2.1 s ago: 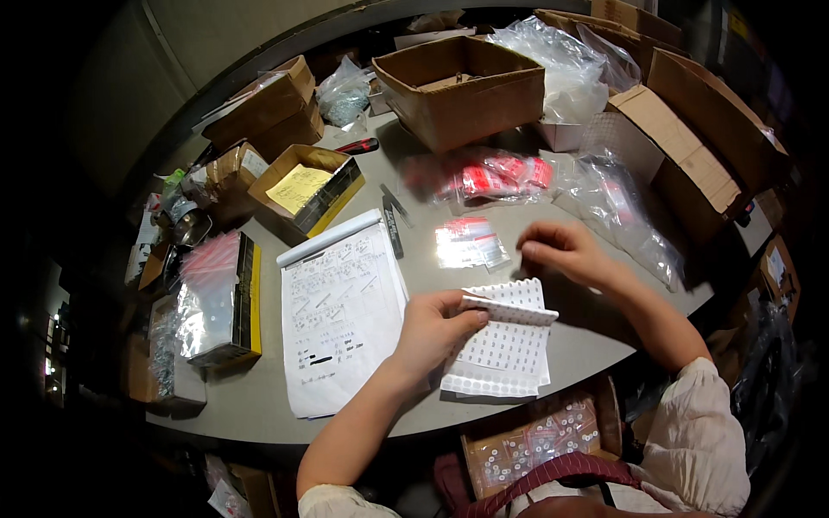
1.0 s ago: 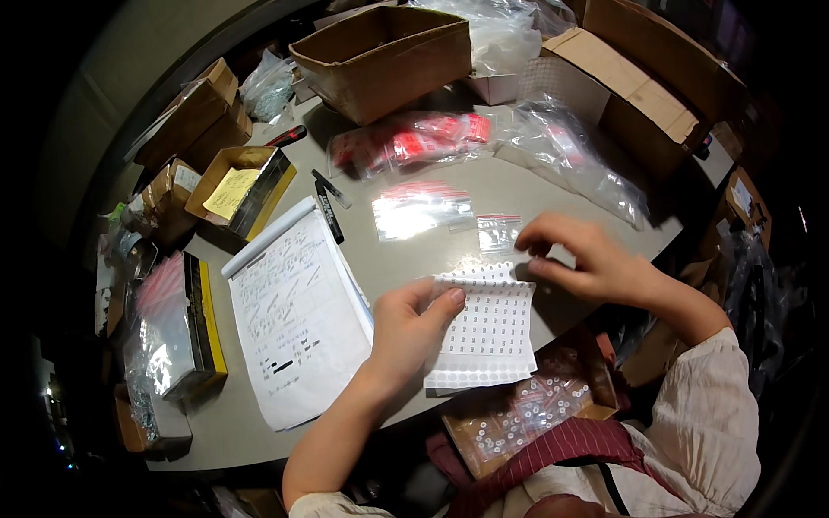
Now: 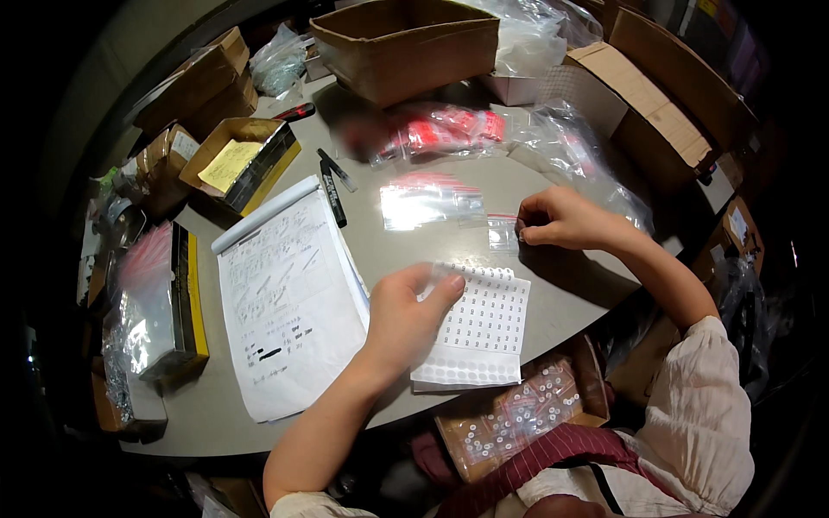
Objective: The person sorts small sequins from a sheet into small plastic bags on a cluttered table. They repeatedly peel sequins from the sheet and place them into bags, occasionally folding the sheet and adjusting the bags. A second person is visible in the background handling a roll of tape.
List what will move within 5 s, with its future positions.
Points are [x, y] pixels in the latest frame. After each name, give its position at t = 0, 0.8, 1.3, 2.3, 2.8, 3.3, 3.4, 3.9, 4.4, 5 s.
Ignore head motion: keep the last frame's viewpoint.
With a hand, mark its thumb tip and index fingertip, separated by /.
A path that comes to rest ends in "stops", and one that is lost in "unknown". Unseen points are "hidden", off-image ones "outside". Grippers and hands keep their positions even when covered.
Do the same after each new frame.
white sheets of round stickers: [474, 328] [488, 326] [485, 325] [486, 328] [486, 329] [457, 293] [460, 300] [485, 315] stops
small clear zip bag with washers: hidden hidden hidden [531, 231] [539, 225] [529, 373] hidden hidden hidden hidden
small clear zip bag with washers: hidden hidden hidden hidden hidden hidden hidden hidden [475, 203] [526, 216]
left hand: [456, 283]/[459, 279] [464, 292]/[464, 293] [464, 294]/[464, 291] [463, 293]/[464, 295] [464, 293]/[464, 299] [417, 260]/[423, 251] [427, 269]/[431, 261] [451, 295]/[460, 274] [455, 288]/[456, 284] [460, 288]/[451, 294]
right hand: [529, 239]/[533, 230] [521, 229]/[522, 211] [532, 268]/[517, 257] [541, 232]/[537, 216] [554, 222]/[538, 196] [582, 369]/[541, 373] [588, 365]/[558, 378] [512, 252]/[505, 236] [495, 218]/[493, 209] [522, 212]/[533, 199]

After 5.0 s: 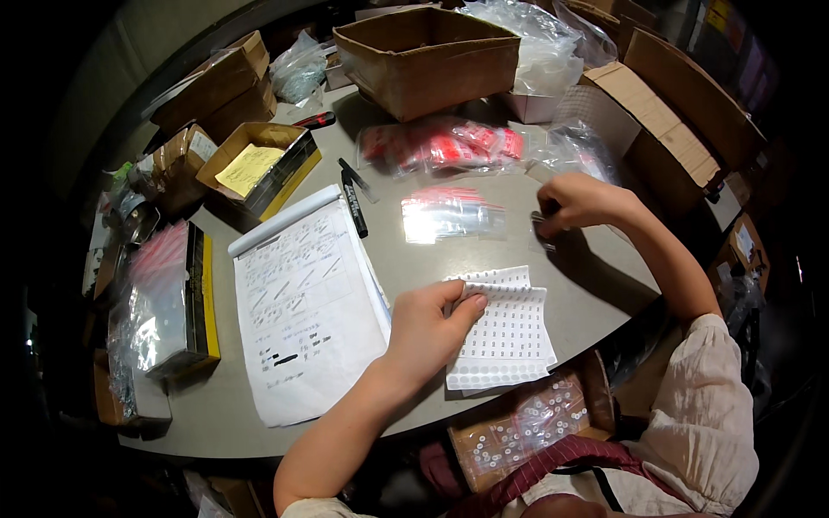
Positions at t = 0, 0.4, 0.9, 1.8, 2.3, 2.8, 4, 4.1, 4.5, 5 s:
left hand: [481, 301]/[470, 307] [480, 302]/[474, 305] [477, 299]/[471, 298] [472, 291]/[466, 296] [468, 294]/[456, 307] [473, 297]/[467, 300] [473, 293]/[470, 285] [474, 294]/[469, 286] [464, 286]/[462, 292] [482, 299]/[480, 304]
right hand: [539, 229]/[550, 216] [498, 217]/[501, 204] [543, 275]/[539, 257] [513, 231]/[514, 220] [542, 237]/[541, 222] [541, 220]/[534, 202] [524, 294]/[513, 269] [524, 292]/[513, 269] [509, 257]/[498, 243] [555, 244]/[551, 235]

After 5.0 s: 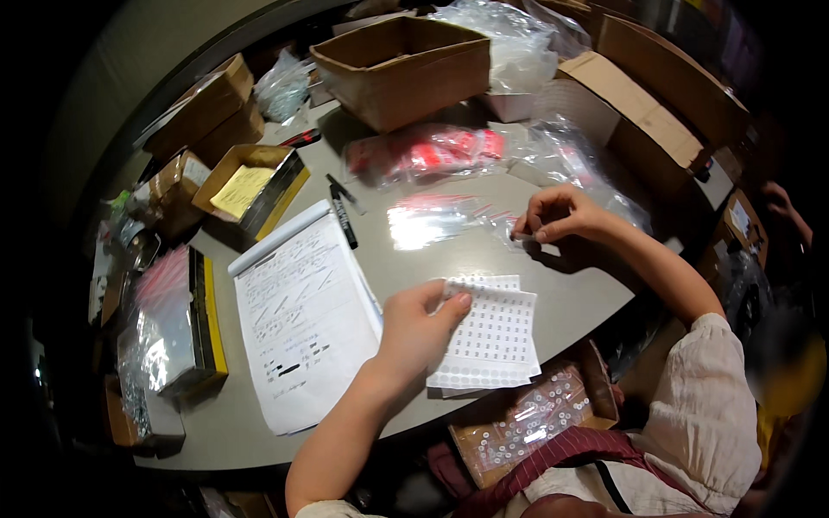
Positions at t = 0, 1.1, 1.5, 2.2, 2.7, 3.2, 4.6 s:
white sheets of round stickers: [487, 335] [491, 380] [513, 397] [511, 399] [508, 399] [511, 400] [506, 396]
small clear zip bag with washers: [523, 238] hidden hidden hidden [537, 309] [533, 304] [508, 305]
left hand: [469, 300]/[468, 304] [474, 350]/[477, 337] [491, 383]/[503, 369] [492, 386]/[507, 373] [493, 378]/[505, 367] [495, 380]/[505, 369] [509, 392]/[524, 372]
right hand: [538, 239]/[534, 231] [529, 308]/[524, 299] [514, 339]/[511, 329] [510, 339]/[510, 331] [520, 319]/[515, 310] [512, 311]/[509, 303] [526, 308]/[522, 298]

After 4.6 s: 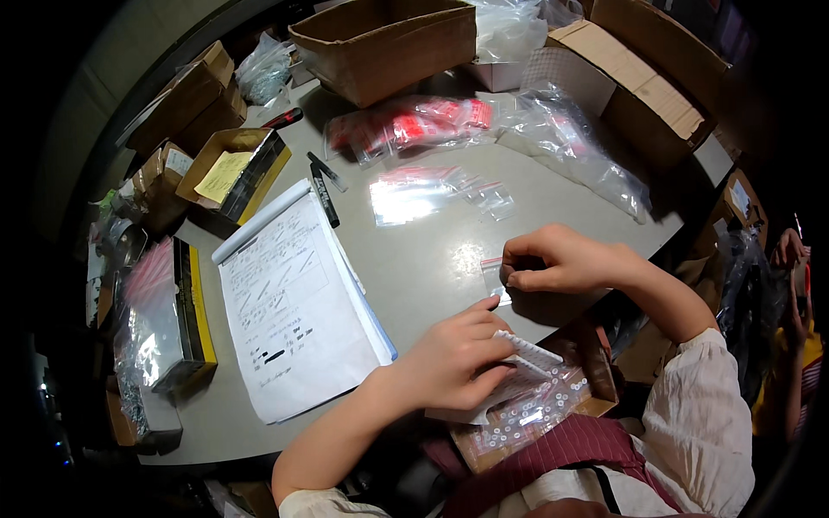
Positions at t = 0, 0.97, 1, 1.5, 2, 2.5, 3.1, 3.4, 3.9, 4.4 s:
white sheets of round stickers: [499, 377] [503, 370] [502, 369] [501, 354] [504, 356] [507, 363] [505, 364] [505, 362] [491, 361] [389, 324]
small clear zip bag with washers: [497, 281] [480, 268] [480, 268] [480, 268] [480, 268] [480, 268] [470, 259] [487, 252] [490, 252] [511, 282]
small clear zip bag with washers: [495, 202] [493, 199] [495, 195] [496, 197] [496, 197] [496, 197] [496, 197] [496, 197] [519, 245] hidden
left hand: [502, 373]/[518, 352] [507, 346]/[489, 341] [506, 344]/[487, 339] [487, 320]/[488, 312] [497, 320]/[478, 322] [503, 331]/[494, 319] [503, 331]/[483, 327] [502, 332]/[488, 322] [474, 334]/[489, 312] [326, 297]/[335, 285]
right hand: [520, 283]/[515, 273] [510, 198]/[508, 181] [512, 195]/[511, 178] [539, 303]/[528, 280] [535, 258]/[525, 246] [514, 192]/[518, 175] [483, 257]/[488, 232] [540, 199]/[528, 175] [522, 273]/[502, 239] [561, 323]/[532, 299]

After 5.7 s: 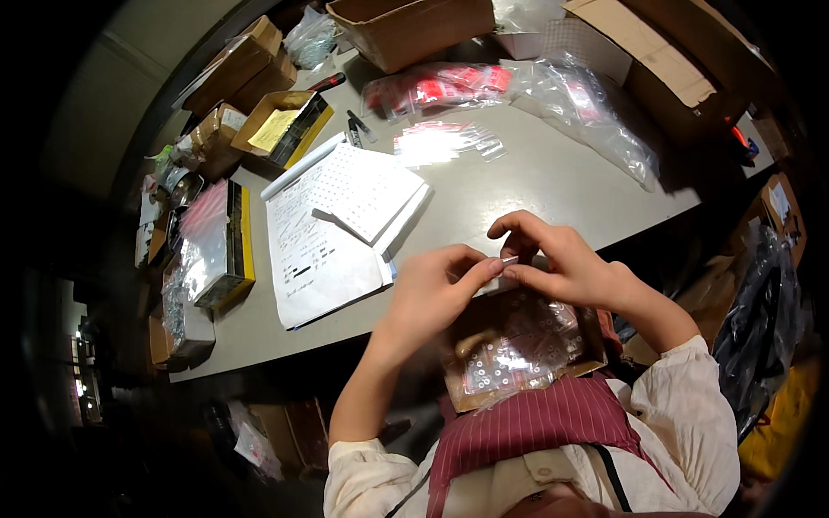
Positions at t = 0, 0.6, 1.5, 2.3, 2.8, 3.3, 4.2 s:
shallow cardboard box of filled bags: [522, 347] [522, 347] [522, 347] [522, 347] [569, 346] [522, 139] [524, 173]
small clear zip bag with washers: [506, 264] [498, 252] [519, 244] hidden hidden hidden hidden
left hand: [485, 265]/[475, 257] [492, 247]/[499, 253] [510, 231]/[515, 246] [446, 368]/[427, 350] [471, 390]/[465, 363] [415, 285]/[390, 231] [436, 298]/[412, 243]
right hand: [512, 270]/[502, 235] [514, 259]/[511, 240] [532, 253]/[534, 240] [601, 301]/[604, 274] [668, 327]/[668, 282] [623, 152]/[616, 129] [604, 212]/[600, 195]

